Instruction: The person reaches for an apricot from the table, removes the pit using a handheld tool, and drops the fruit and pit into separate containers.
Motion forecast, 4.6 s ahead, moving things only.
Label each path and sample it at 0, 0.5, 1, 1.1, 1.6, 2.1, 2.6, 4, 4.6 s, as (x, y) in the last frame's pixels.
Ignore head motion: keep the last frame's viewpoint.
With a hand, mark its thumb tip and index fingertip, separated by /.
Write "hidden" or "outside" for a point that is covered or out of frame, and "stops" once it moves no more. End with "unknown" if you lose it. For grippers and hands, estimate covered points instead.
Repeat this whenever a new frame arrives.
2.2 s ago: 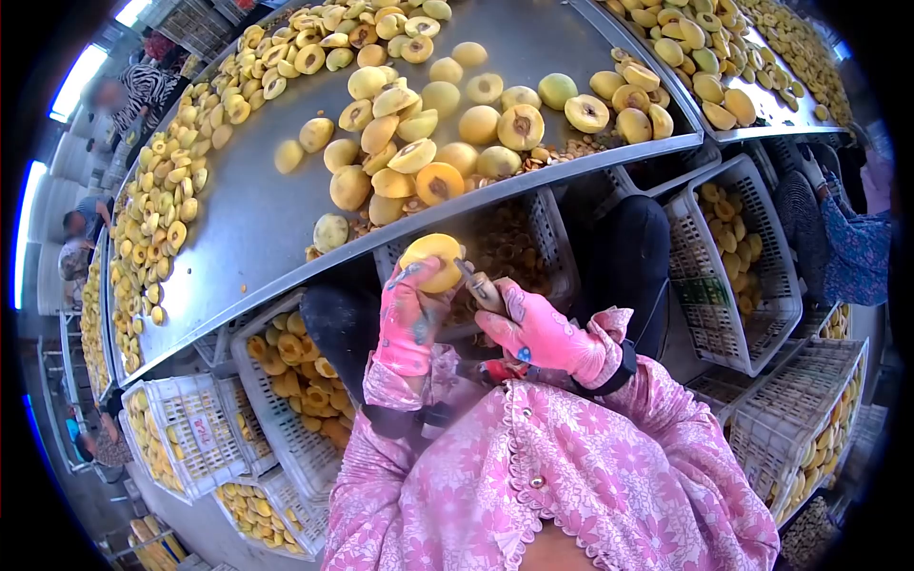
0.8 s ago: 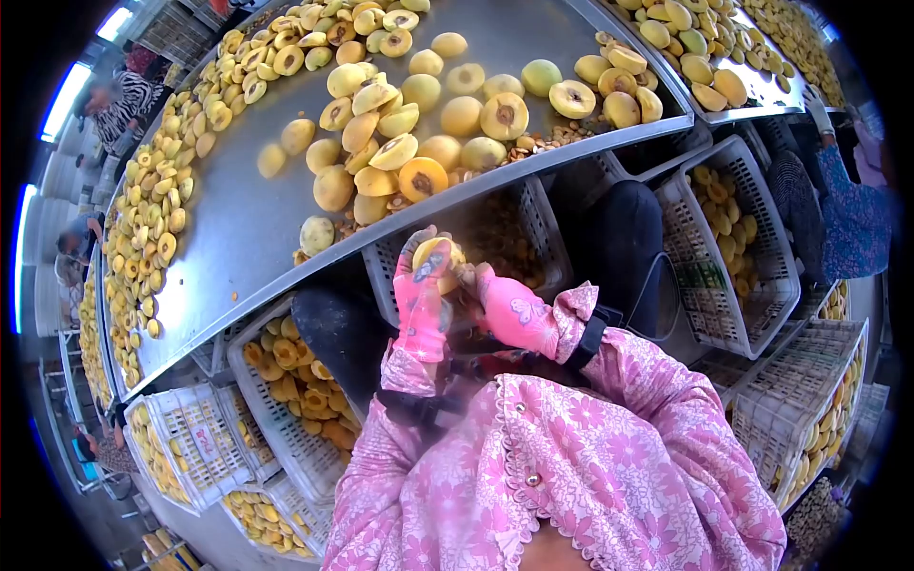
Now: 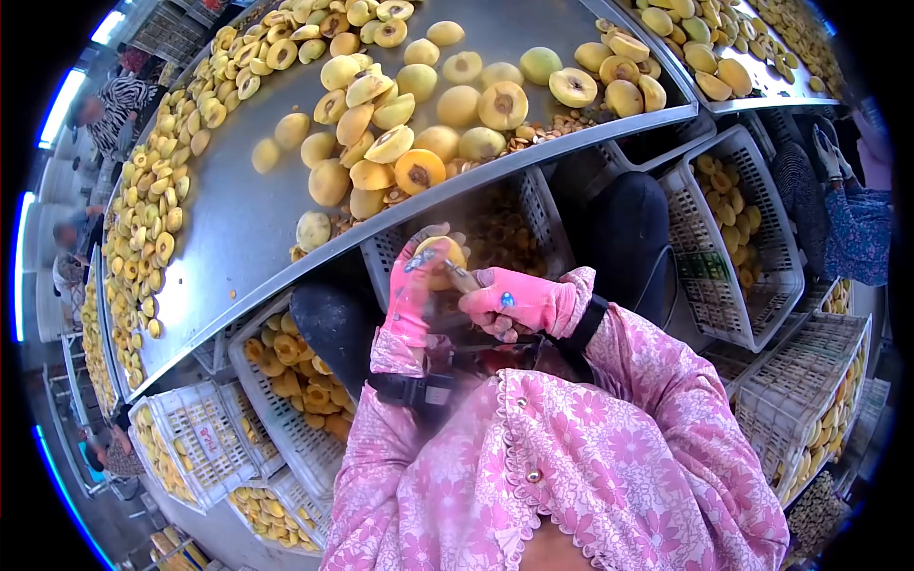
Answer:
yellow apricot half: (438, 260) (452, 263) (263, 315) hidden hidden hidden hidden hidden hidden
pale greenish apricot half: (313, 231) (313, 231) (313, 231) (313, 231) (291, 219) (390, 272) (418, 280) (428, 276) (416, 271)
left hand: (441, 243)/(445, 228) (441, 241)/(454, 231) (268, 294)/(253, 286) (250, 301)/(226, 307) (262, 212)/(297, 199) (344, 248)/(393, 231) (381, 256)/(413, 238) (421, 257)/(422, 253) (419, 254)/(415, 253)
right hand: (466, 307)/(471, 305) (469, 309)/(477, 310) (481, 314)/(486, 309) (476, 321)/(482, 314) (471, 314)/(476, 303) (460, 316)/(465, 291) (458, 311)/(468, 292) (458, 283)/(469, 304) (446, 281)/(452, 290)

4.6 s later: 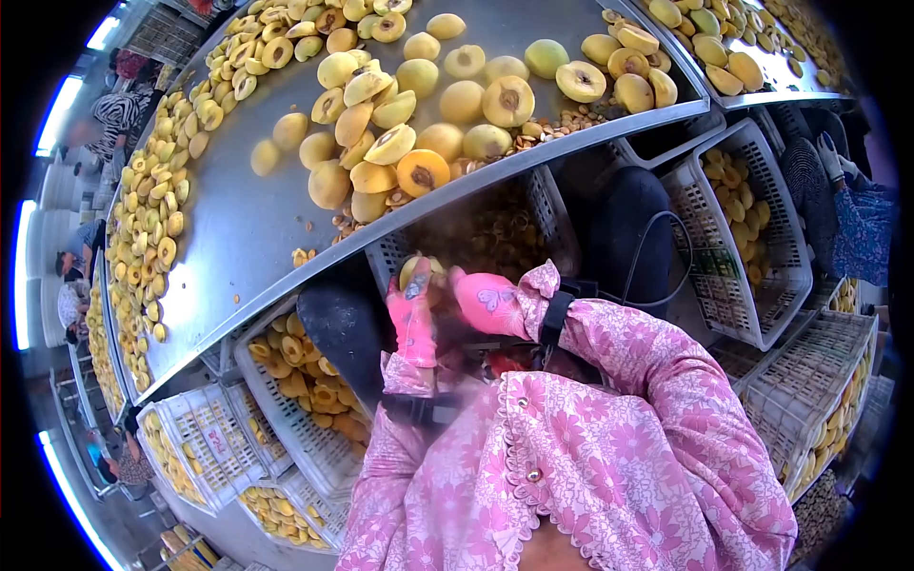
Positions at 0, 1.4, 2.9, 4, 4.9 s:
pitting tool: hidden hidden (459, 309) (464, 326) (471, 289)
pale greenish apricot half: (421, 276) (408, 283) (443, 303) (456, 310) (353, 323)
left hand: (424, 259)/(419, 256) (408, 267)/(399, 266) (438, 280)/(447, 287) (456, 286)/(465, 294) (344, 312)/(351, 287)
right hand: (452, 286)/(458, 294) (437, 289)/(446, 299) (476, 336)/(486, 337) (470, 353)/(482, 355) (470, 319)/(483, 322)

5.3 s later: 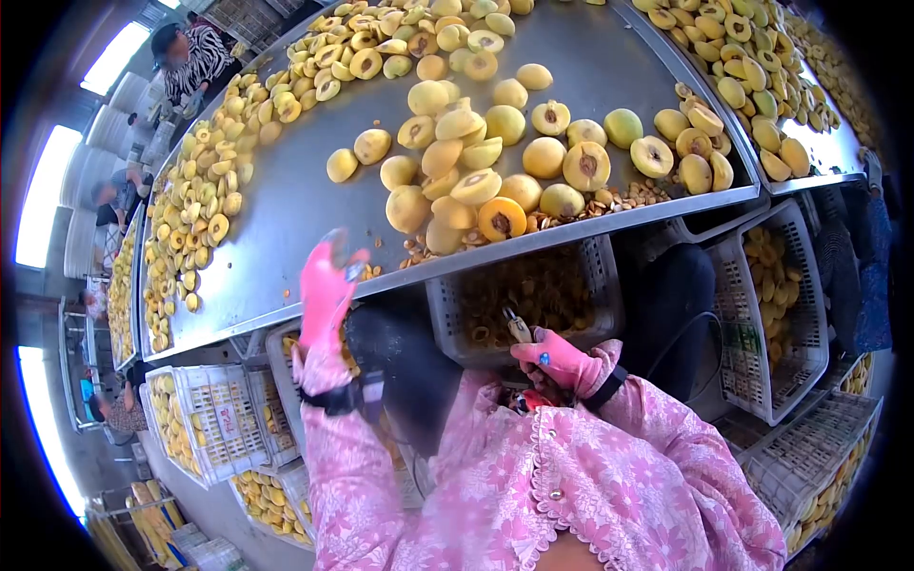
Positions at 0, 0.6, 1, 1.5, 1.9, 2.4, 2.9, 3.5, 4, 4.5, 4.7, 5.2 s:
pitting tool: (518, 328) (502, 322) (519, 328) (516, 331) (501, 336) (495, 332) (509, 342) hidden hidden hidden hidden (531, 332)
large yellow apricot half: (407, 208) (409, 233) (391, 238) (453, 306) (462, 329) (471, 330) (484, 340) (512, 338) hidden hidden hidden (509, 314)
left hand: (364, 260)/(340, 232) (414, 233)/(390, 196) (362, 234)/(385, 215) (402, 285)/(460, 275) (416, 301)/(469, 295) (430, 304)/(475, 300) (464, 301)/(493, 314) (544, 311)/(558, 314) (616, 303)/(621, 309) (628, 306)/(630, 313) (622, 307)/(626, 314) (494, 310)/(502, 295)
right hand: (513, 351)/(522, 356) (496, 346)/(501, 340) (515, 360)/(514, 348) (517, 365)/(517, 342) (511, 363)/(517, 344) (507, 356)/(520, 343) (524, 375)/(531, 356) (511, 342)/(509, 348) (557, 302)/(550, 306) (587, 304)/(585, 303) (590, 307)/(591, 304) (534, 353)/(541, 342)

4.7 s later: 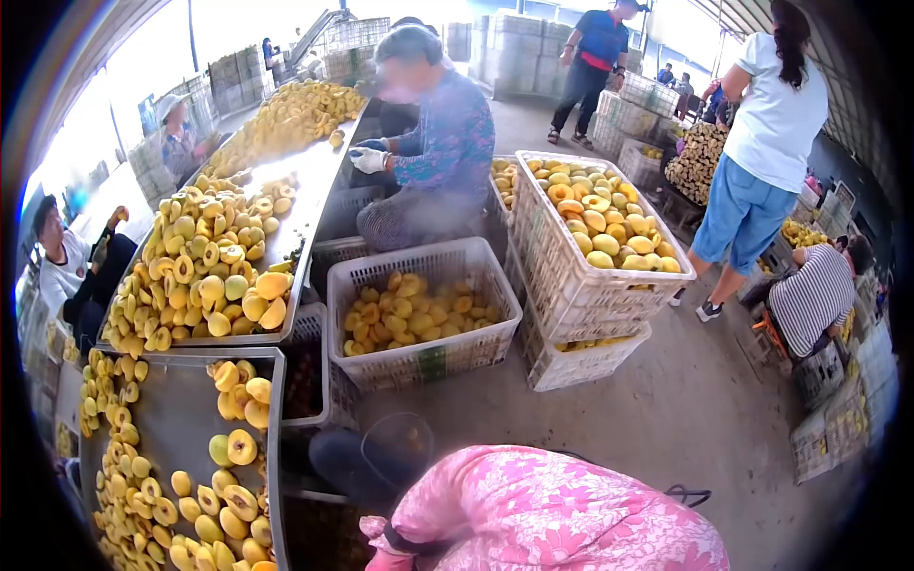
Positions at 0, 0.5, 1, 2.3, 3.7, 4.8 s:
left hand: (322, 538)/(333, 531) outside outside outside outside outside
right hand: (344, 539)/(346, 534) outside outside outside outside outside

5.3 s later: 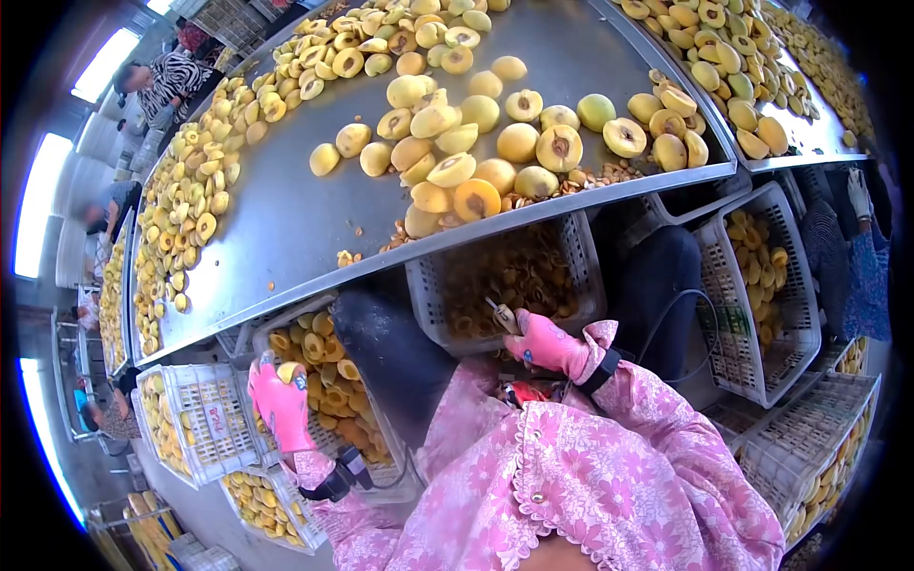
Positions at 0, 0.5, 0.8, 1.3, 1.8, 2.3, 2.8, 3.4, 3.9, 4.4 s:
pitting tool: (504, 315) (514, 298) (509, 289) (497, 290) (499, 295) (499, 317) (482, 320) (514, 303) (502, 286) (499, 297)
golden apricot half: (431, 197) (434, 182) (405, 226) (465, 278) (483, 280) (491, 286) (318, 329) hidden hidden hidden
yellow apricot half: (451, 170) (451, 170) (451, 170) (451, 170) (451, 170) (451, 170) (451, 170) (435, 171) (436, 245) (463, 299)
left hand: (290, 371)/(265, 352) (449, 187)/(438, 142) (388, 205)/(415, 199) (427, 249)/(461, 244) (457, 248)/(480, 251) (474, 258)/(491, 260) (285, 318)/(305, 302) (446, 178)/(419, 163) (437, 238)/(437, 215) (433, 266)/(457, 250)
right hand: (507, 340)/(515, 338) (516, 324)/(520, 317) (510, 317)/(515, 307) (502, 321)/(509, 302) (503, 322)/(511, 310) (500, 349)/(512, 355) (487, 351)/(486, 340) (521, 332)/(527, 318) (504, 320)/(510, 301) (500, 327)/(507, 307)

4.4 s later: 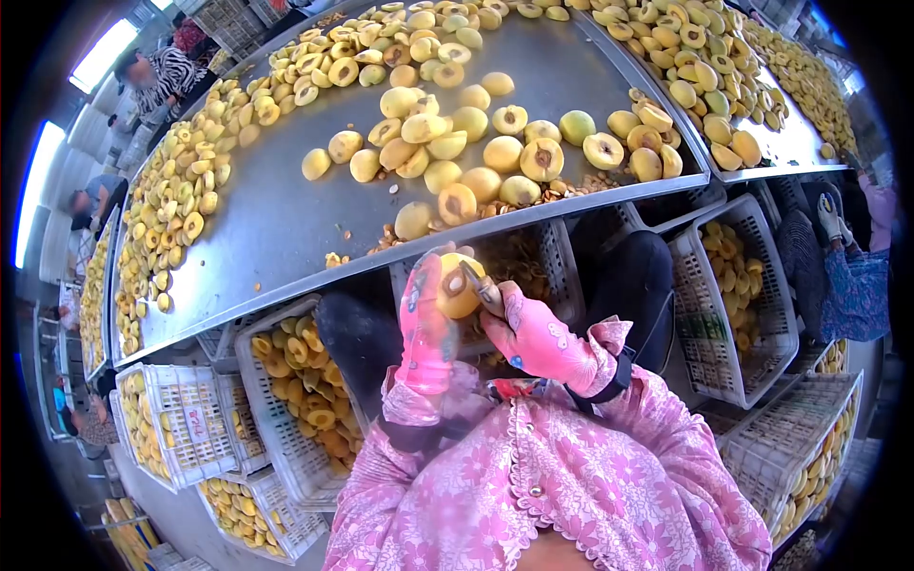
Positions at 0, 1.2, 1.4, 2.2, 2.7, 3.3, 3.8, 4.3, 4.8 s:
pitting tool: (486, 291) (485, 320) (485, 320) (488, 324) (490, 327) (484, 294) (486, 300) (490, 313) (494, 314)
yellow apricot half: (457, 284) (474, 306) (474, 297) hidden hidden hidden hidden hidden hidden
yellow apricot half: (413, 221) (413, 221) (413, 221) (413, 221) (389, 214) (445, 277) (469, 284) (483, 287) (414, 290)
left hand: (425, 260)/(447, 248) (477, 281)/(479, 281) (460, 270)/(473, 270) (394, 234)/(384, 203) (394, 212)/(391, 191) (414, 246)/(452, 243) (448, 253)/(471, 253) (472, 261)/(483, 265) (398, 267)/(399, 257)
right hand: (486, 320)/(493, 301) (494, 350)/(500, 349) (492, 347)/(500, 353) (510, 355)/(513, 351) (502, 350)/(509, 336) (488, 323)/(497, 308) (490, 328)/(497, 310) (492, 341)/(495, 341) (503, 339)/(505, 331)

